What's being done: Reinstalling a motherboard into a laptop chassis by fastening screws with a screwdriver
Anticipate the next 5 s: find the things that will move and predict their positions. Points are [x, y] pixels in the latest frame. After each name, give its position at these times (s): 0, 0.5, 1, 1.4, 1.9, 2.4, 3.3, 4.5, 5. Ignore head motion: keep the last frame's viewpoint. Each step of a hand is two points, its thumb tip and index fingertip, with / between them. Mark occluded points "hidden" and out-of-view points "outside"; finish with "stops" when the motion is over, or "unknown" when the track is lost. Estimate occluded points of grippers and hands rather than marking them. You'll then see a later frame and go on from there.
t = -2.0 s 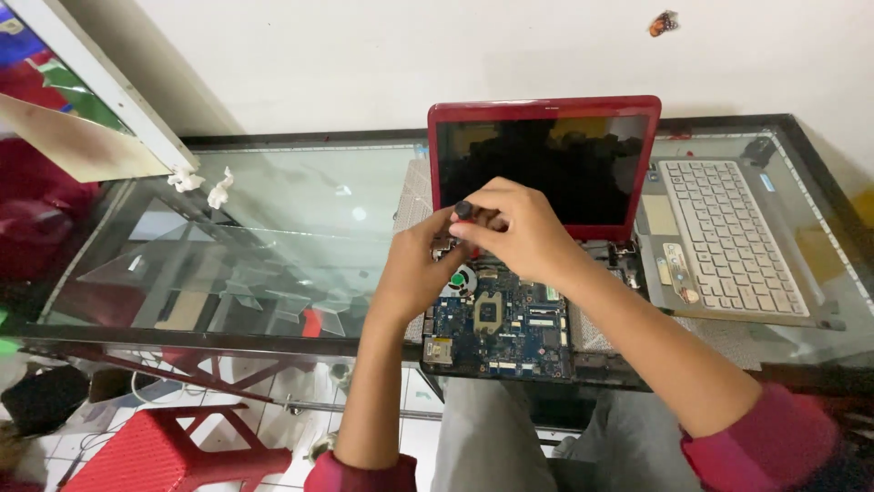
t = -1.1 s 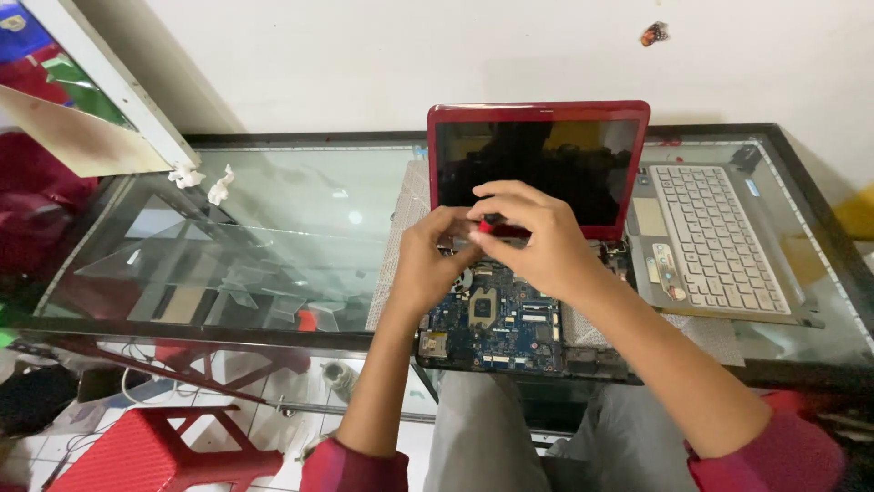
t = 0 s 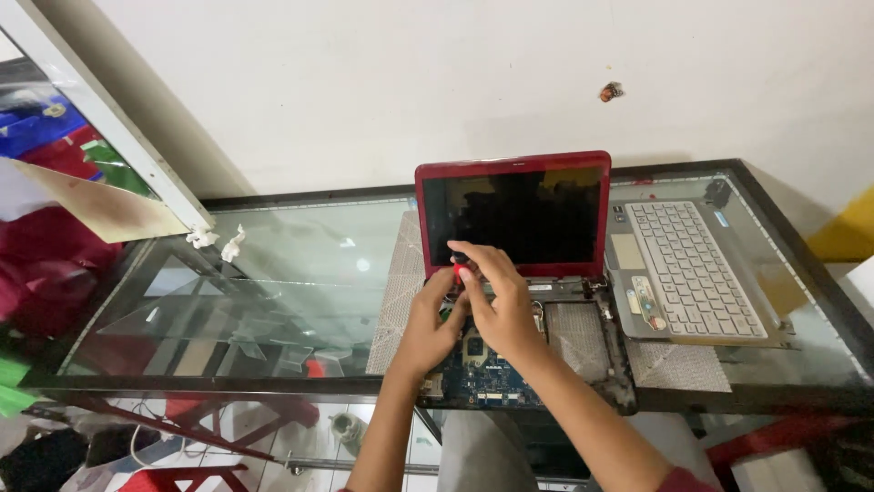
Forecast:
red and black screwdriver: [457, 271] [458, 267] [468, 276] [463, 271] [460, 275] [467, 270] [463, 285] [433, 304] [473, 277]
left hand: [469, 293]/[476, 276] [456, 286]/[465, 263] [467, 291]/[466, 272] [463, 288]/[456, 272] [472, 296]/[460, 279] [466, 293]/[459, 275] [470, 296]/[462, 290] [457, 300]/[448, 294] [475, 304]/[475, 290]
right hand: [463, 270]/[449, 243] [456, 272]/[459, 238] [455, 278]/[464, 250] [467, 272]/[464, 255] [449, 285]/[454, 269] [469, 284]/[481, 241] [454, 291]/[466, 250] [434, 308]/[439, 295] [462, 287]/[473, 262]

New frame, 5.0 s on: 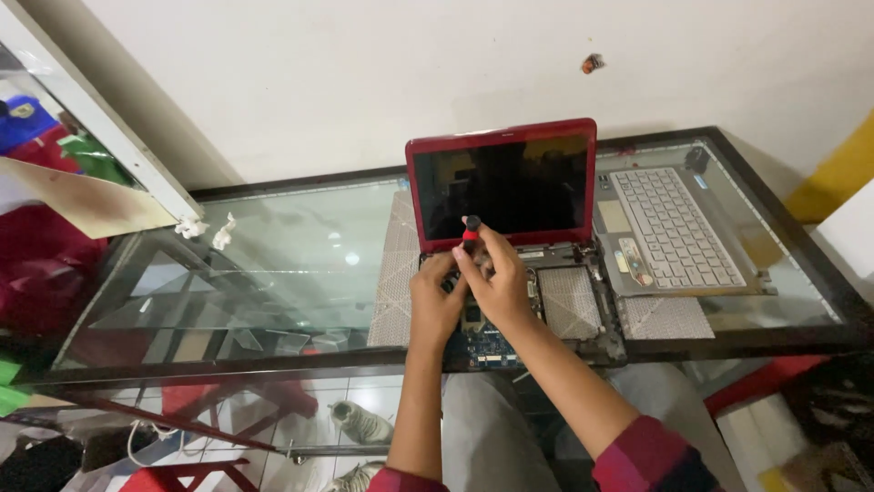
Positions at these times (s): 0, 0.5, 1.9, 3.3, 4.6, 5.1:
right hand: [458, 251]/[468, 227] [456, 251]/[457, 229] [456, 254]/[467, 242] [456, 253]/[466, 238] [452, 253]/[466, 241] [451, 257]/[461, 243]

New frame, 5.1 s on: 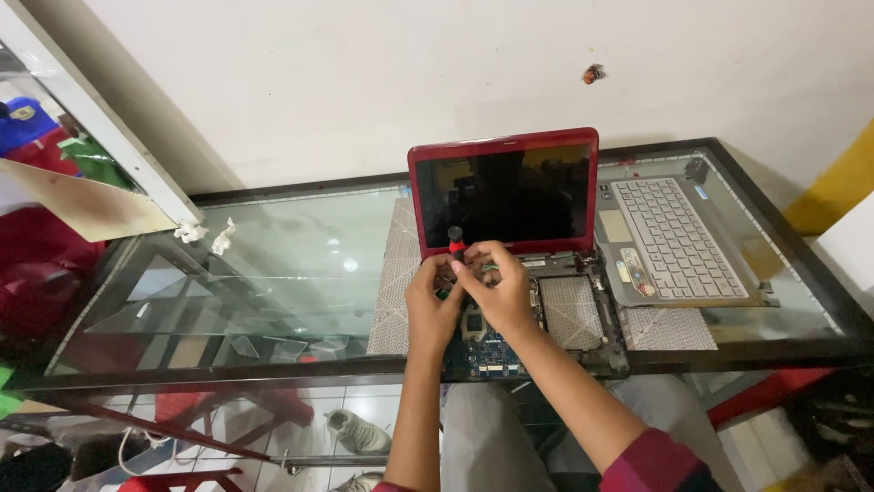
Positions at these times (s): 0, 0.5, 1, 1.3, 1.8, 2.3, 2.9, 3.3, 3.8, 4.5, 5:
red and black screwdriver: [456, 253] [464, 252] [445, 255] [440, 257] [465, 250] [503, 235] [502, 241] [502, 240] [502, 241] [494, 242] [487, 244]
left hand: [468, 274]/[458, 260] [468, 274]/[461, 261] [461, 275]/[450, 265] [459, 275]/[453, 270] [467, 275]/[463, 253] [457, 270]/[457, 255] [462, 273]/[464, 259] [464, 272]/[468, 262] [467, 275]/[470, 265] [490, 266]/[482, 231] [491, 271]/[479, 242]
right hand: [452, 265]/[463, 251] [452, 265]/[463, 250] [448, 266]/[454, 251] [441, 274]/[452, 260] [454, 261]/[459, 249] [491, 242]/[500, 226] [494, 244]/[499, 226] [494, 246]/[499, 226] [494, 248]/[498, 226] [497, 249]/[489, 237] [480, 252]/[492, 238]

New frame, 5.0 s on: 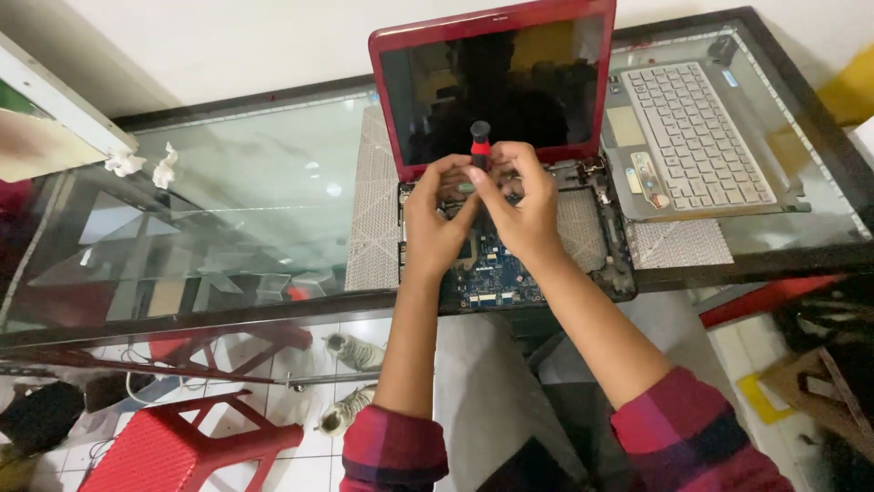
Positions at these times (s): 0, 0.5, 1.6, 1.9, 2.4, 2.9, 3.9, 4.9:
left hand: [484, 191]/[469, 156] [485, 192]/[473, 173] [485, 192]/[466, 171] [484, 194]/[473, 175] stops
right hand: [471, 169]/[485, 150] [472, 169]/[485, 148] [477, 170]/[477, 161] [458, 181]/[474, 165] [474, 172]/[483, 158] [469, 172]/[484, 154] [480, 167]/[490, 147] [489, 164]/[488, 140]

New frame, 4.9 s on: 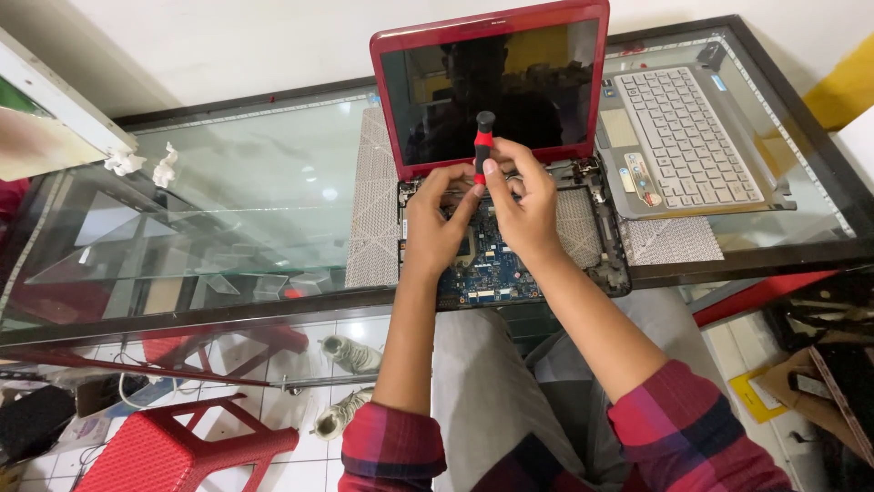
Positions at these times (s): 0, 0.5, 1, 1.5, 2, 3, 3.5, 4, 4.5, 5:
red and black screwdriver: [482, 154] [515, 151] [570, 152] [546, 158] [529, 158] [512, 147] [512, 154] [507, 147] [510, 151] [511, 154]
left hand: [482, 187]/[476, 169] [482, 191]/[475, 168] [474, 188]/[475, 171] [479, 190]/[480, 176] [503, 183]/[504, 156] [512, 181]/[514, 157] [511, 188]/[509, 162] stops
right hand: [488, 162]/[487, 139] [512, 151]/[514, 128] [571, 155]/[584, 121] [546, 165]/[552, 134] [525, 161]/[528, 121] [504, 162]/[522, 143] [507, 170]/[520, 155] stops

